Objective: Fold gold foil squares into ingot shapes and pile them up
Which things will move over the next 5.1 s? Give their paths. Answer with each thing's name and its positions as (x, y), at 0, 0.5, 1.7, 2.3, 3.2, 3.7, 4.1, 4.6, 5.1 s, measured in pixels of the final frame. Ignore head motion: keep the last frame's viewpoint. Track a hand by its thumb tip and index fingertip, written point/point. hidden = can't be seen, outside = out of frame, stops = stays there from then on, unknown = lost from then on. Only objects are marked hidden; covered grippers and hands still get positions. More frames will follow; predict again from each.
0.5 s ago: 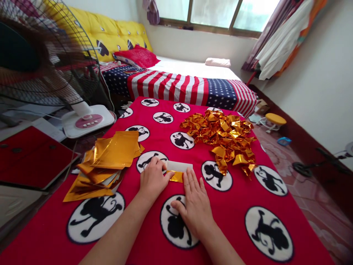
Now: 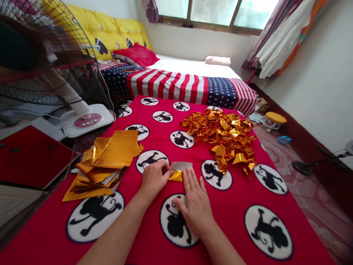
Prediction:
left hand: (172, 171)/(168, 172) (171, 166)/(166, 167) (175, 171)/(174, 172) (173, 170)/(169, 175) (170, 166)/(171, 169) (169, 165)/(169, 168) (167, 164)/(167, 165) (165, 162)/(164, 163) (171, 168)/(171, 169)
right hand: (174, 197)/(183, 173) (185, 168)/(193, 156) (181, 171)/(180, 169) (185, 172)/(185, 175) (188, 167)/(188, 163) (190, 165)/(189, 169) (188, 168)/(189, 175) (180, 178)/(181, 184) (181, 178)/(182, 184)

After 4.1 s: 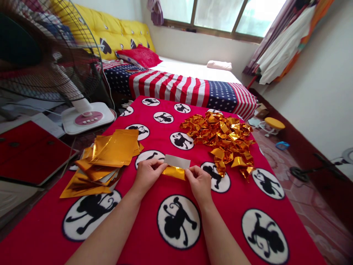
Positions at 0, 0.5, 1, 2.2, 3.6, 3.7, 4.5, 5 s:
gold foil sheet with gray backing: (176, 167) (172, 171) (174, 170) (173, 172) (175, 174) (175, 174) (177, 172) (179, 171)
left hand: (167, 164)/(166, 166) (164, 162)/(164, 163) (170, 169)/(170, 170) (168, 169)/(172, 170) (166, 166)/(169, 166) (166, 166)/(169, 166) (166, 166)/(172, 168) (170, 182)/(181, 178)
right hand: (187, 169)/(187, 177) (179, 179)/(179, 185) (180, 179)/(180, 185) (175, 184)/(173, 185) (184, 197)/(174, 199) (183, 195)/(175, 198) (183, 169)/(183, 164) (189, 168)/(190, 168)

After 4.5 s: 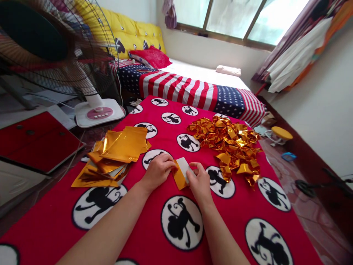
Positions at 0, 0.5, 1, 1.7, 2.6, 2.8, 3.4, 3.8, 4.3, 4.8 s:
gold foil sheet with gray backing: (182, 173) (185, 172) (183, 173) (186, 170) (185, 168) (190, 167) (183, 171) (180, 170) stops
left hand: (172, 166)/(178, 169) (176, 182)/(186, 179) (167, 170)/(171, 172) (173, 168)/(179, 169) (181, 171)/(184, 167) (178, 168)/(183, 167) (182, 174)/(183, 171) (181, 172)/(181, 168) (172, 160)/(170, 160) (172, 160)/(173, 158)
right hand: (189, 171)/(189, 166) (194, 170)/(195, 170) (193, 173)/(193, 173) (194, 172)/(197, 165) (194, 172)/(196, 173) (196, 171)/(198, 174) (187, 176)/(186, 177) (180, 179)/(185, 171) (182, 180)/(185, 170) (188, 180)/(180, 175)

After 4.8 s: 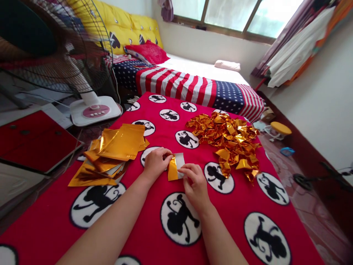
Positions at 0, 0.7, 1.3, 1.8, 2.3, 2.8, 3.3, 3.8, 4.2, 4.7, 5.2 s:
left hand: (171, 157)/(172, 155) (165, 179)/(176, 173) (170, 175)/(175, 176) (172, 177)/(175, 178) (173, 175)/(173, 176) (173, 174)/(173, 177) (173, 174)/(173, 177) (173, 174)/(172, 175) (173, 172)/(171, 174) stops
right hand: (187, 177)/(179, 172) (182, 182)/(176, 174) (180, 182)/(176, 177) (181, 179)/(177, 180) (179, 181)/(178, 181) (180, 180)/(179, 183) (183, 185)/(176, 184) (182, 184)/(178, 187) (184, 185)/(179, 183) (183, 185)/(178, 184) (182, 184)/(177, 186)

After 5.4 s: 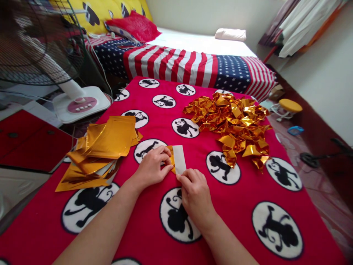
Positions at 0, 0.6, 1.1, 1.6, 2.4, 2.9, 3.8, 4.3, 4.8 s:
left hand: (172, 165)/(169, 168) (171, 166)/(169, 168) (171, 166)/(169, 168) (171, 165)/(171, 163) (170, 163)/(173, 165) (172, 163)/(173, 165) (172, 163)/(172, 165) (173, 164)/(174, 164) (178, 167)/(177, 168)
right hand: (181, 179)/(177, 181) (183, 179)/(177, 183) (185, 181)/(174, 173) (183, 181)/(173, 174) (182, 181)/(173, 174) (184, 178)/(176, 168) (182, 176)/(174, 172) (180, 178)/(174, 177) (193, 171)/(183, 162)

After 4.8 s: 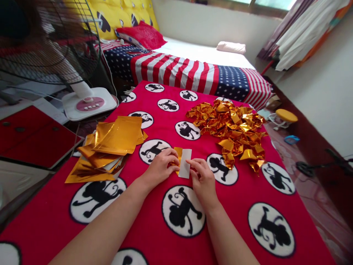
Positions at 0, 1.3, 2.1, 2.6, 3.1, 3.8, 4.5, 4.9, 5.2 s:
gold foil sheet with gray backing: (182, 162) (184, 162) (184, 161) (184, 161) (184, 160) (186, 161) (187, 151) stops
left hand: (180, 166)/(179, 167) (179, 172)/(181, 172) (178, 172)/(181, 172) (179, 172)/(180, 173) (182, 171)/(181, 173) (182, 173)/(180, 172) (186, 162)/(185, 162) (184, 160)/(186, 161) (178, 154)/(184, 153)
right hand: (194, 171)/(185, 162) (186, 172)/(185, 174) (186, 170)/(188, 172) (186, 168)/(188, 173) (187, 168)/(187, 172) (196, 165)/(196, 168) (191, 154)/(192, 156) (191, 162)/(185, 164) (183, 164)/(185, 164)

